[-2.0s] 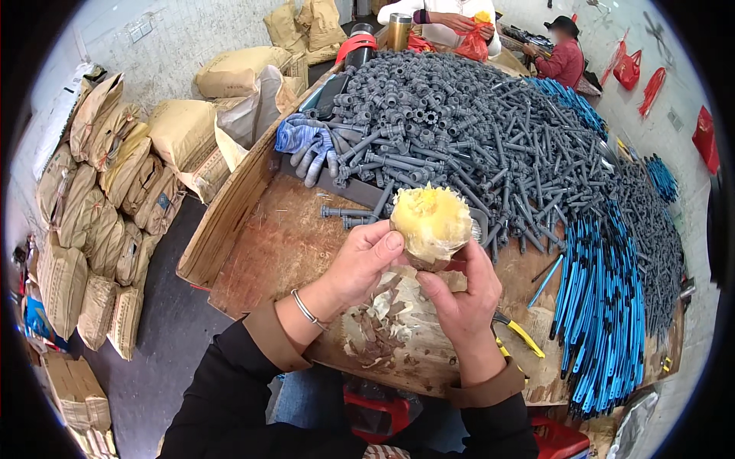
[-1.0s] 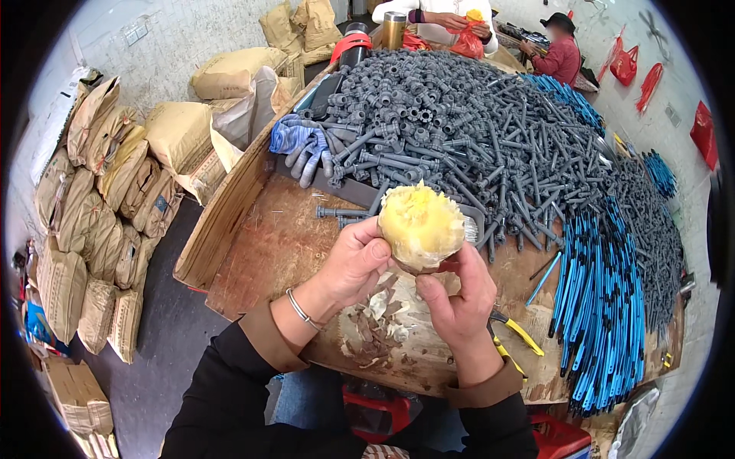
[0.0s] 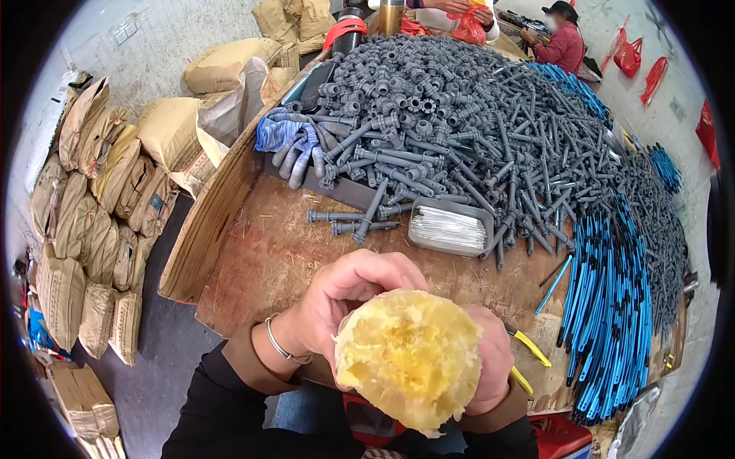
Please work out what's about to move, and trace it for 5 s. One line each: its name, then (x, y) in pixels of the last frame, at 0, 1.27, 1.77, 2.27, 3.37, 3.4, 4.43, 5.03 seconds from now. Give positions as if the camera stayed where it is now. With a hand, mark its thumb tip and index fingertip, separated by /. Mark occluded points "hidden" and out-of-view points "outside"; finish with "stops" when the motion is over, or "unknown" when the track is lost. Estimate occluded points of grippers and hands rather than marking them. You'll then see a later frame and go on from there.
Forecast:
partly peeled yellow sweet potato: (409, 359) (401, 384) (394, 396) (389, 399) (425, 264) (424, 262) (426, 251) (428, 252)
left hand: (343, 407)/(408, 289) (341, 408)/(411, 305) (328, 426)/(403, 343) (324, 423)/(396, 346) (373, 299)/(412, 223) (371, 297)/(412, 222) (375, 280)/(411, 223) unknown
right hand: (405, 354)/(444, 321) (416, 372)/(435, 343) (436, 381)/(431, 366) (444, 389)/(426, 368) (403, 313)/(452, 265) (403, 312)/(451, 265) (406, 302)/(454, 258) (406, 304)/(453, 258)

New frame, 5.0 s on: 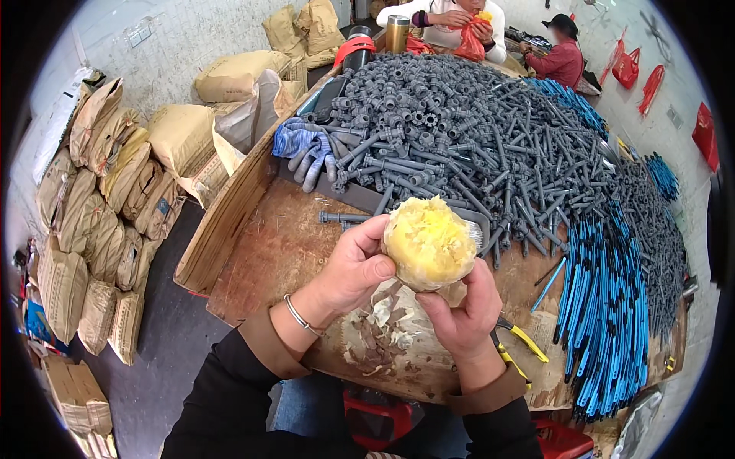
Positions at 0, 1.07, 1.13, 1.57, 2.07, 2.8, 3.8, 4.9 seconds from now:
right hand: (410, 291)/(452, 248) (411, 291)/(451, 250) (411, 292)/(451, 252) (410, 291)/(452, 250) (410, 290)/(450, 249) (407, 290)/(452, 248) (409, 292)/(453, 248) (429, 276)/(457, 242)

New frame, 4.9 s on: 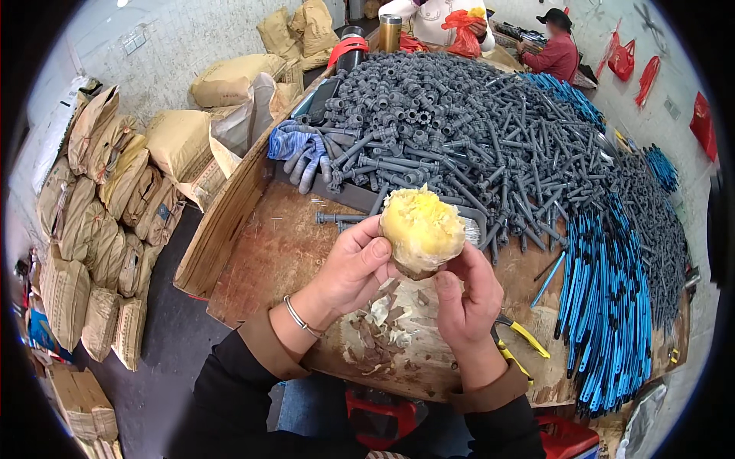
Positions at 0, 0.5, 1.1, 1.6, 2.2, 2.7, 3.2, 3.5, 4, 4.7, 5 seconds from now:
partly peeled yellow sweet potato: (423, 231) (425, 226) (420, 224) (415, 227) (410, 229) (419, 229) (422, 231) (411, 228) (388, 200) (416, 223) (419, 227)
brown piece of sweet potato skin: hidden hidden hidden hidden hidden hidden (452, 254) (469, 243) hidden hidden hidden
left hand: (383, 240)/(412, 217) (390, 228)/(406, 208) (401, 245)/(403, 212) (426, 272)/(408, 214) (428, 266)/(391, 217) (428, 267)/(390, 218) (415, 265)/(419, 223) (388, 254)/(418, 223) (390, 234)/(394, 198) (417, 266)/(405, 199) (418, 270)/(409, 204)
right hand: (425, 274)/(452, 239) (448, 259)/(455, 231) (448, 254)/(450, 235) (439, 258)/(450, 243) (438, 259)/(447, 250) (447, 260)/(456, 252) (451, 265)/(459, 256) (464, 257)/(466, 252) (404, 305)/(400, 298) (444, 260)/(449, 252) (450, 261)/(453, 257)

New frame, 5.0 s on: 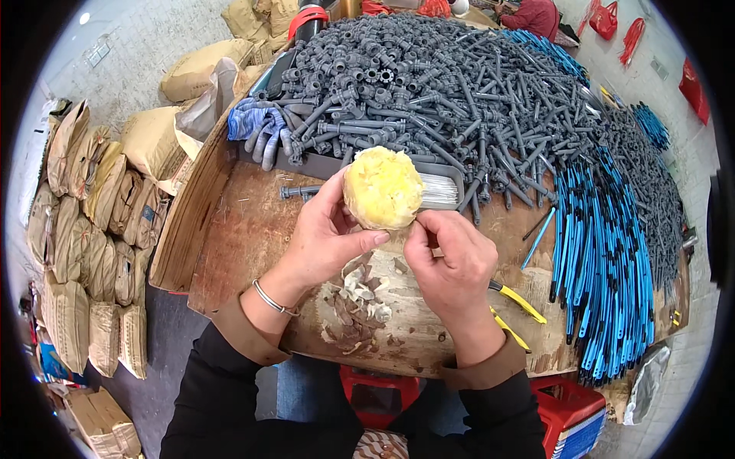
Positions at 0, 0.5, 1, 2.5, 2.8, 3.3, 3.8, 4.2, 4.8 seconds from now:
partly peeled yellow sweet potato: (384, 189) (382, 185) (388, 191) (416, 352) (409, 327) (372, 175) (376, 176) (376, 177) (386, 185)
left hand: (387, 237)/(372, 165) (389, 232)/(381, 176) (393, 236)/(379, 170) (343, 393)/(398, 297) (350, 373)/(398, 276) (367, 222)/(372, 171) (382, 221)/(359, 161) (384, 222)/(358, 160) (390, 230)/(359, 161)
right hand: (422, 223)/(424, 219) (419, 218)/(419, 211) (418, 223)/(422, 215) (427, 223)/(418, 207) (426, 227)/(420, 209) (420, 215)/(425, 199) (415, 218)/(424, 203) (418, 216)/(423, 202) (429, 207)/(418, 208)

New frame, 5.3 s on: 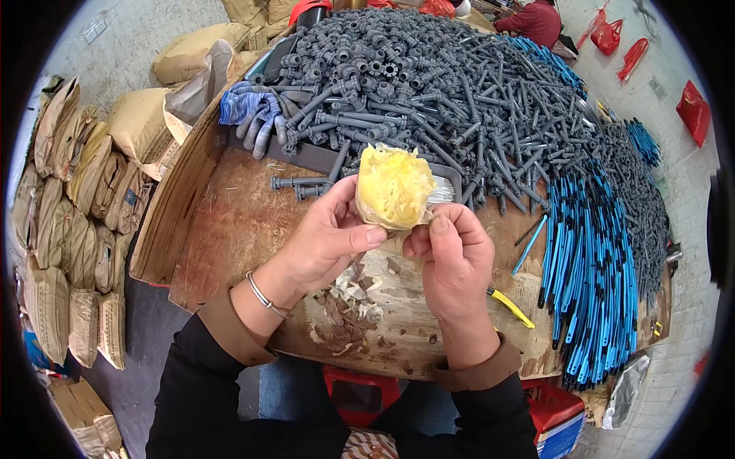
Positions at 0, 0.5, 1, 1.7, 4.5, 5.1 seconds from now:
partly peeled yellow sweet potato: (394, 188) (360, 162) (356, 155) (365, 159) (348, 158) (344, 158)
small pale strip of sweet potato peel: (426, 216) (384, 227) hidden hidden hidden hidden
left hand: (382, 229)/(383, 176) (354, 198)/(362, 157) (364, 199)/(342, 142) (369, 204)/(340, 143) (296, 178)/(337, 144) unknown
right hand: (432, 217)/(423, 219) (402, 226)/(404, 226) (358, 283)/(352, 275) (357, 282)/(351, 265) (365, 273)/(365, 259) (375, 269)/(374, 253)

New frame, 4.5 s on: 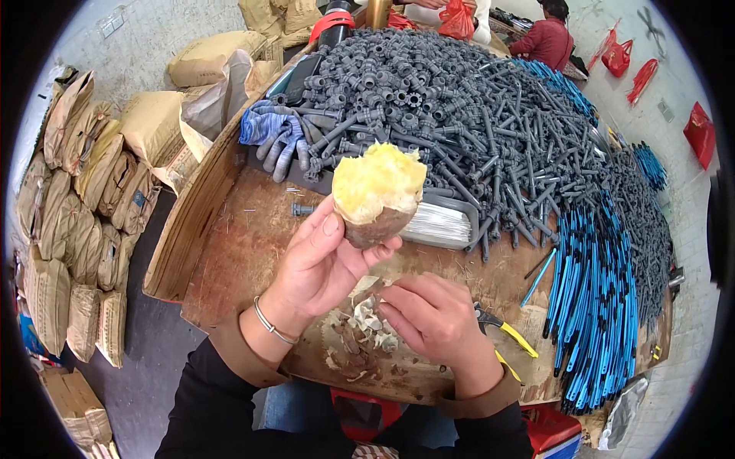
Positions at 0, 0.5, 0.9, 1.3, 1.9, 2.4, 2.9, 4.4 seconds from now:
partly peeled yellow sweet potato: (378, 194) (374, 194) (372, 194) (378, 202) (364, 190) (376, 184) (401, 208) (413, 370)
right hand: (386, 303)/(388, 291) (395, 300)/(396, 286) (398, 296)/(403, 283) (399, 298)/(401, 284) (396, 294)/(397, 283) (407, 277)/(411, 269) (409, 276)/(414, 265) (421, 267)/(428, 252)

